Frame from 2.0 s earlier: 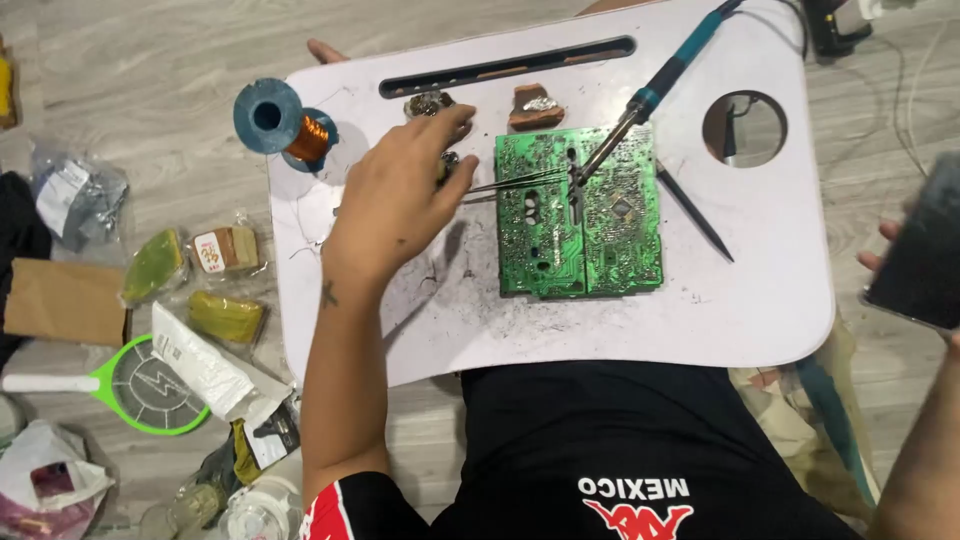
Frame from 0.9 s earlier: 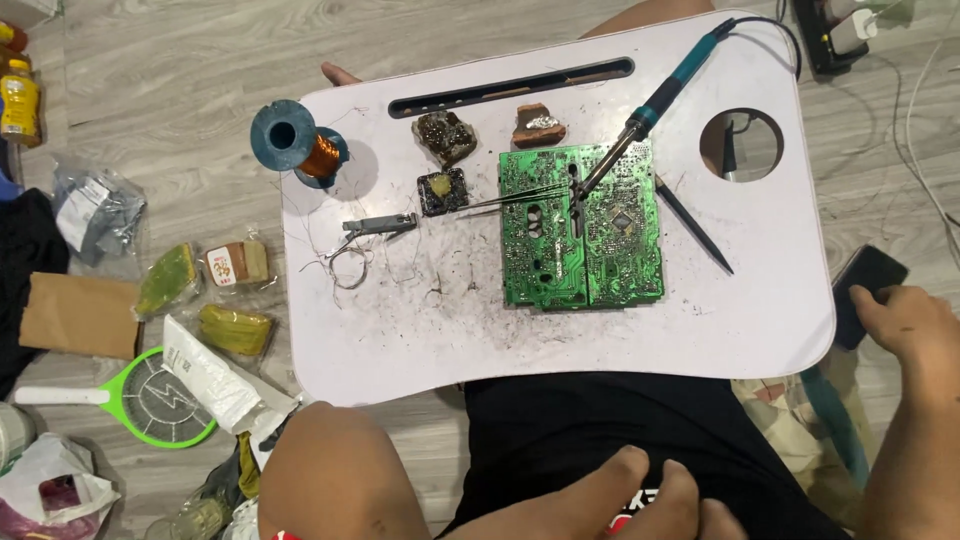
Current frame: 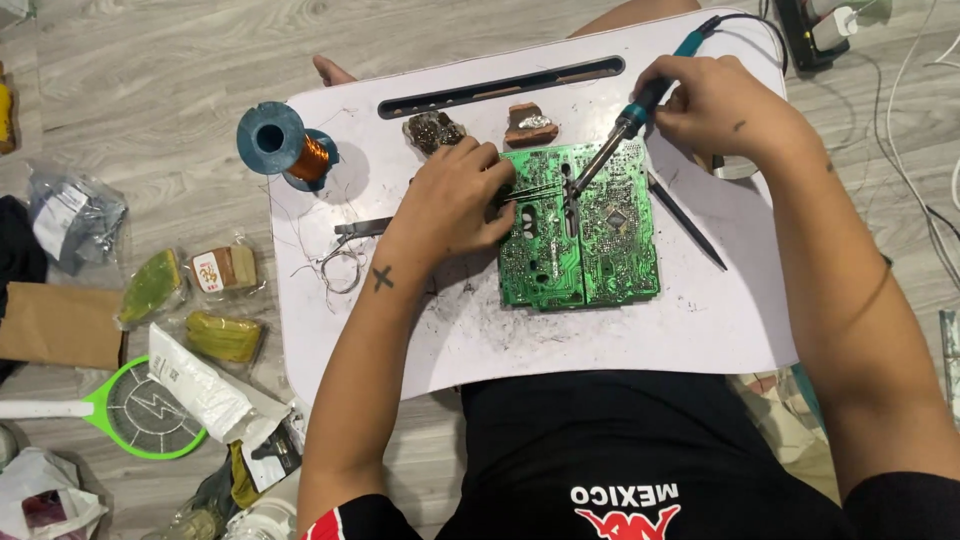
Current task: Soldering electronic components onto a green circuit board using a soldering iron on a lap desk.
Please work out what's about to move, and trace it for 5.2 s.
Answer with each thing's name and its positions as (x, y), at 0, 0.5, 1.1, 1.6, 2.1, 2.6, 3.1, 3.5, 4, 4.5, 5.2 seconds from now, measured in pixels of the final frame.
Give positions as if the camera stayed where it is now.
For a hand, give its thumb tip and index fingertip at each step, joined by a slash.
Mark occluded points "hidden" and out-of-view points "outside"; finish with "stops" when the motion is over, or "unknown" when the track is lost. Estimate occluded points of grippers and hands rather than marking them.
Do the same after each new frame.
teal-handled soldering iron: (636, 114) (688, 87) (693, 86) (688, 92) (694, 93) (701, 94) (700, 89) (704, 78) (705, 77) (706, 75) (710, 69)
metal tweezers: (519, 195) (526, 192) (534, 189) (534, 184) (531, 186) (549, 196) (555, 198) (550, 191) (552, 194) (553, 187) (554, 175)
left hand: (509, 201)/(502, 180) (500, 181)/(502, 172) (517, 184)/(518, 169) (510, 187)/(511, 170) (511, 187)/(513, 175) (531, 194)/(532, 182) (535, 196)/(536, 181) (536, 192)/(535, 182) (536, 190)/(538, 179) (533, 187)/(535, 178) (534, 181)/(536, 169)
right hand: (663, 118)/(645, 96) (710, 58)/(704, 52) (706, 45)/(712, 50) (700, 51)/(709, 55) (703, 51)/(713, 55) (711, 48)/(718, 50) (705, 51)/(715, 51) (722, 37)/(726, 35) (718, 31)/(724, 36) (717, 32)/(723, 34) (720, 29)/(726, 28)

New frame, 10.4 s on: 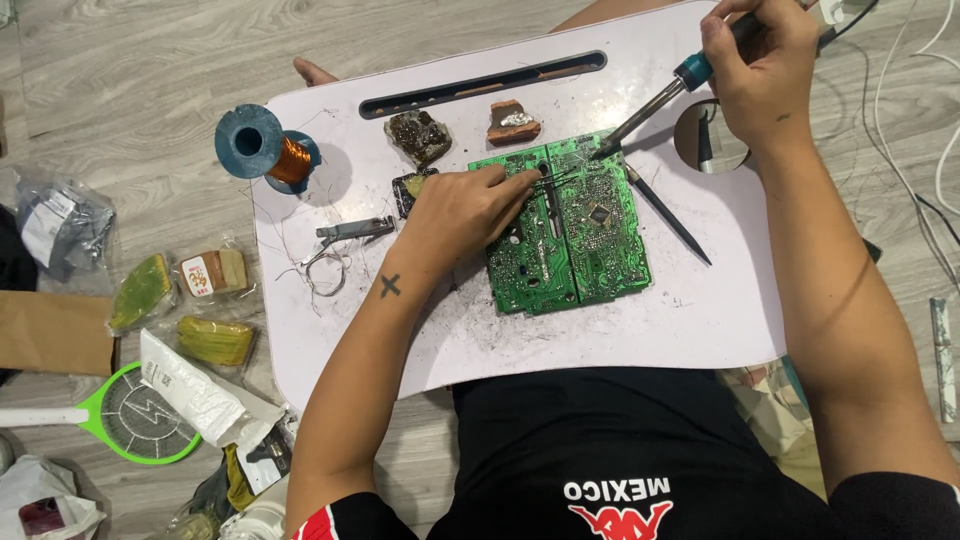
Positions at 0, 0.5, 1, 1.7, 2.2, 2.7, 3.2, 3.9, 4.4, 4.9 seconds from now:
teal-handled soldering iron: (693, 72) (721, 42) (737, 37) (705, 106) (695, 113) (678, 121) (662, 124) (691, 121) (699, 125) (702, 118)
metal tweezers: (546, 181) (544, 182) (537, 180) (526, 175) (531, 180) (534, 188) (531, 188) (533, 188) (533, 194) (539, 200)
left hand: (524, 187)/(530, 171) (524, 185)/(528, 170) (520, 183)/(521, 173) (508, 178)/(510, 170) (513, 181)/(515, 173) (511, 191)/(522, 174) (514, 191)/(517, 175) (514, 193)/(520, 178) (513, 199)/(523, 187) (526, 204)/(530, 195)
right hand: (706, 24)/(710, 18) outside outside (744, 40)/(740, 55) (715, 51)/(721, 74) (682, 83)/(684, 88) (664, 113)/(676, 98) (700, 93)/(714, 95) (704, 97)/(717, 96) (709, 82)/(723, 87)

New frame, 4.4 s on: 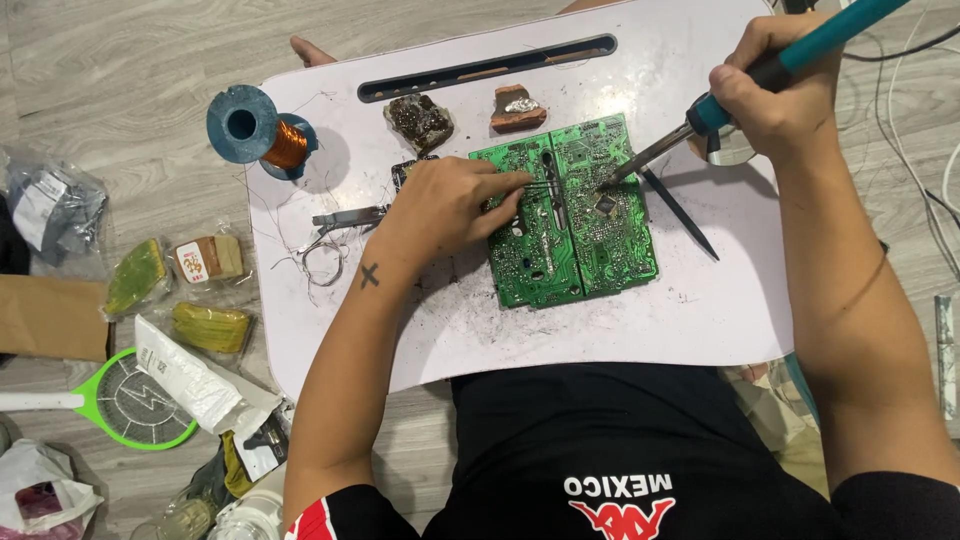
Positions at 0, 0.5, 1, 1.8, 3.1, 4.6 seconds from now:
teal-handled soldering iron: (708, 114) (711, 106) (707, 109) (709, 104) (709, 105) (687, 97)
metal tweezers: (534, 186) (540, 192) (556, 193) (562, 187) (560, 185) (521, 169)
left hand: (514, 191)/(523, 178) (526, 196)/(530, 186) (542, 194)/(548, 177) (547, 189)/(550, 179) (544, 187)/(548, 175) (508, 168)/(510, 163)
right hand: (714, 84)/(728, 84) (720, 68)/(734, 73) (713, 73)/(729, 74) (721, 60)/(740, 65) (722, 66)/(742, 75) (697, 62)/(720, 62)

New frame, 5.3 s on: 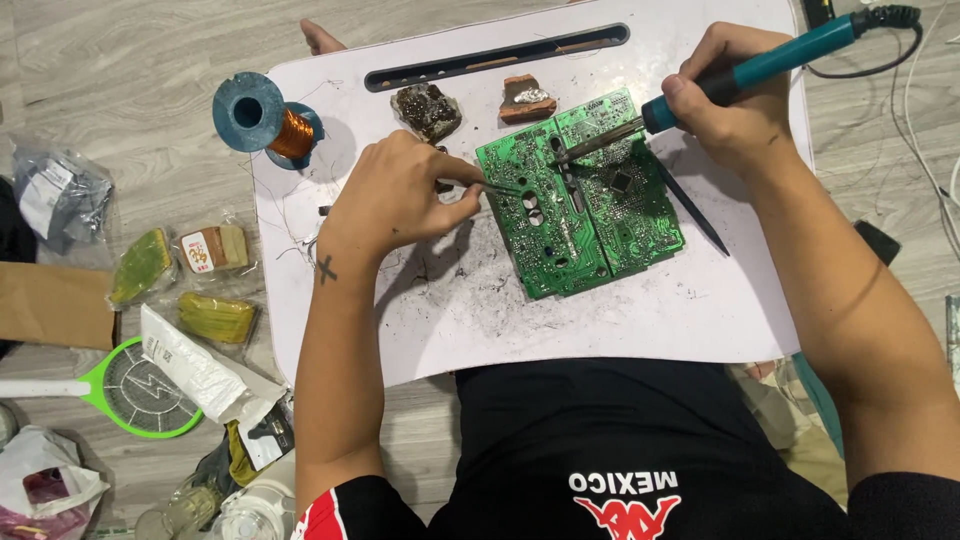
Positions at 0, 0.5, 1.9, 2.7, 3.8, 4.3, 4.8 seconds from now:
teal-handled soldering iron: (660, 114) (656, 117) (639, 119) stops
metal tweezers: (489, 186) (497, 183) (493, 169) (496, 166) (497, 166) (496, 169) (497, 177)
left hand: (470, 189)/(472, 180) (478, 188)/(483, 174) (472, 175)/(479, 161) (472, 173)/(480, 162) (473, 174)/(481, 161) (474, 175)/(483, 158) (475, 179)/(483, 166)
right hand: (669, 89)/(686, 90) (664, 93)/(679, 91) (645, 101)/(660, 99) (646, 101)/(664, 97) (650, 94)/(669, 90) stops

